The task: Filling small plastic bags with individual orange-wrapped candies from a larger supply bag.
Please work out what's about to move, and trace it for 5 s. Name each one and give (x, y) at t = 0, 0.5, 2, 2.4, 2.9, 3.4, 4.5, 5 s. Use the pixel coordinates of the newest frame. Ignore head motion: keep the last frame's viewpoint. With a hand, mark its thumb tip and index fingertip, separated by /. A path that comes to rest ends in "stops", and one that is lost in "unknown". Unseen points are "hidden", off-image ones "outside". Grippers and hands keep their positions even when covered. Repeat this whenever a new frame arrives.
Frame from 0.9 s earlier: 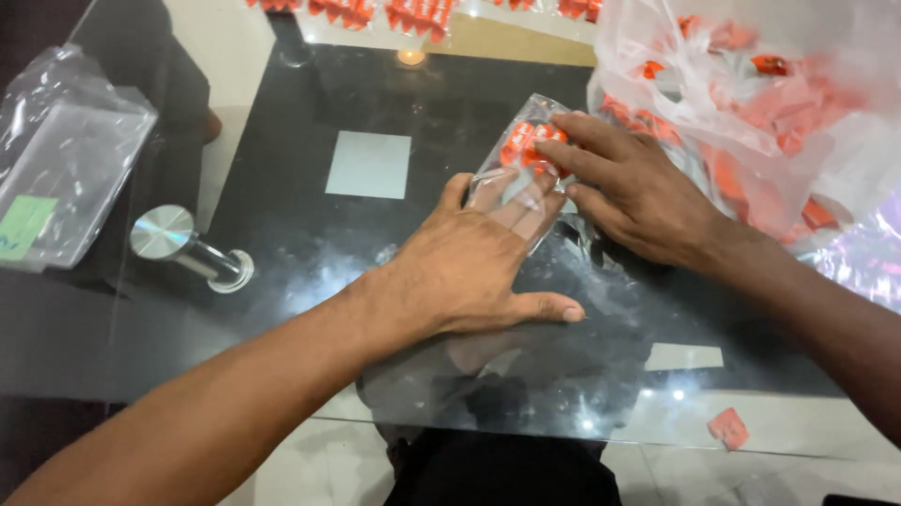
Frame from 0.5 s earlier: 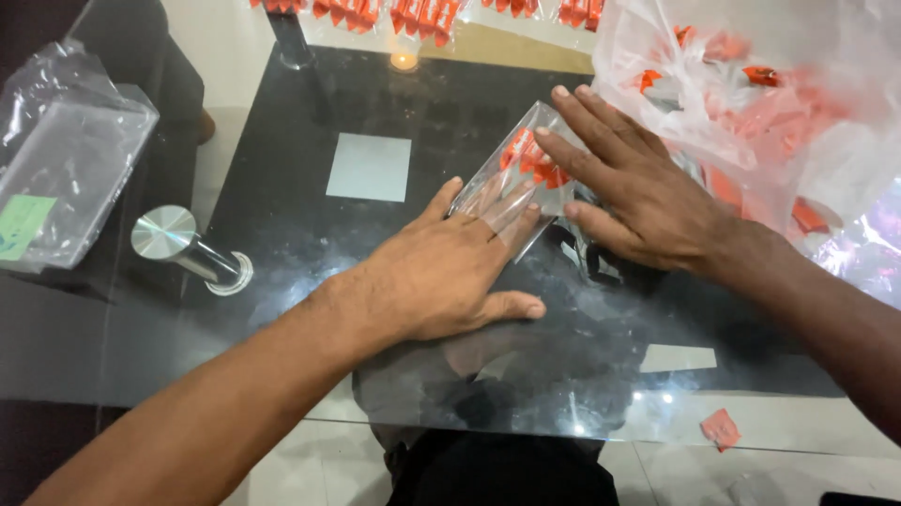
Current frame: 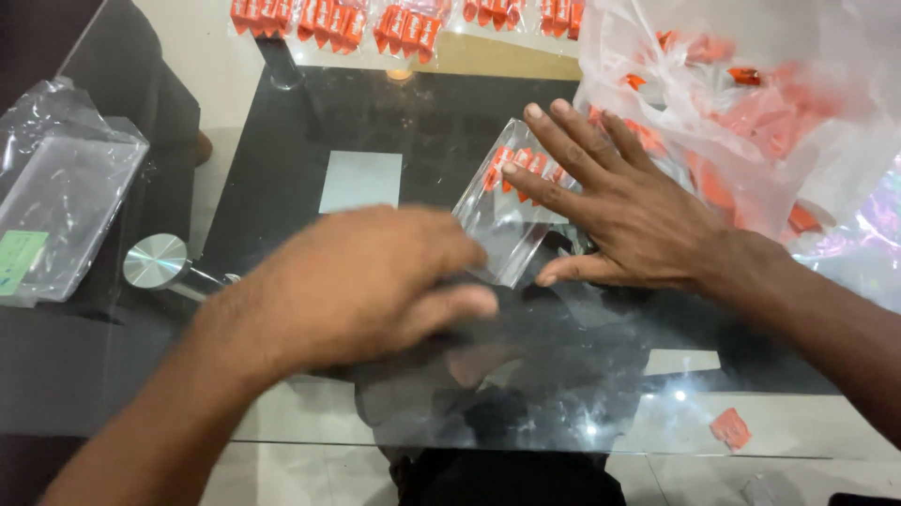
small clear plastic bag with four orange candies: (520, 180) (516, 171) (468, 143) (467, 134) stops
left hand: (492, 309)/(480, 269) (482, 190)/(496, 176) (403, 50)/(379, 21) (437, 101)/(444, 99) (431, 101)/(435, 93) (443, 109)/(443, 96) (441, 100)/(448, 82) (425, 72)/(427, 70)
right hand: (542, 279)/(504, 168) (548, 286)/(510, 195) (455, 106)/(470, 105) (472, 81)/(493, 79) (477, 99)/(496, 82) (474, 108)/(477, 99) (486, 104)/(475, 92) (498, 67)/(498, 75)

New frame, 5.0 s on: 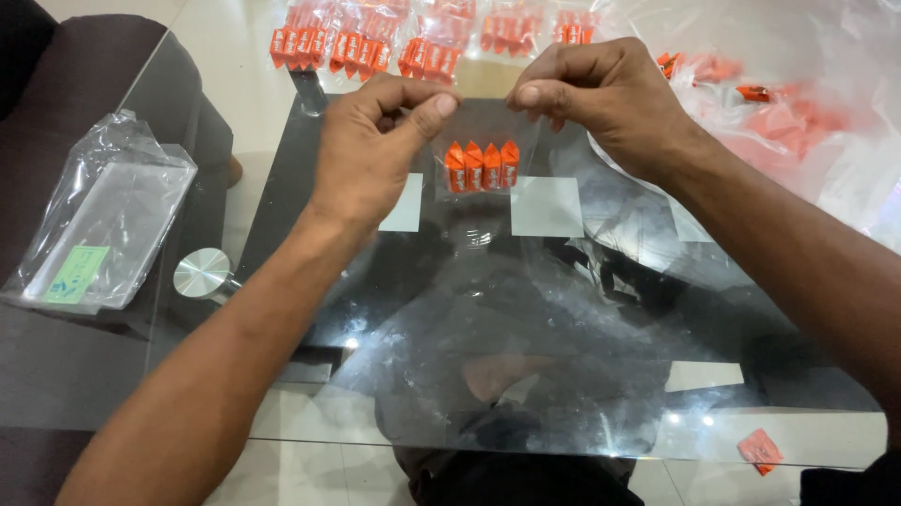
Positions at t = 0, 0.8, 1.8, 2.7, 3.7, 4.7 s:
small clear plastic bag with four orange candies: (483, 155) (485, 156) (495, 162) (491, 161) (498, 170) (453, 147)
left hand: (450, 100)/(451, 99) (448, 115)/(464, 67) (471, 137)/(478, 105) (474, 130)/(471, 135) (489, 139)/(482, 152) (424, 76)/(417, 93)
right hand: (516, 95)/(516, 102) (520, 85)/(543, 78) (507, 173)/(482, 69) (506, 142)/(490, 119) (495, 144)/(500, 144) (466, 64)/(474, 80)

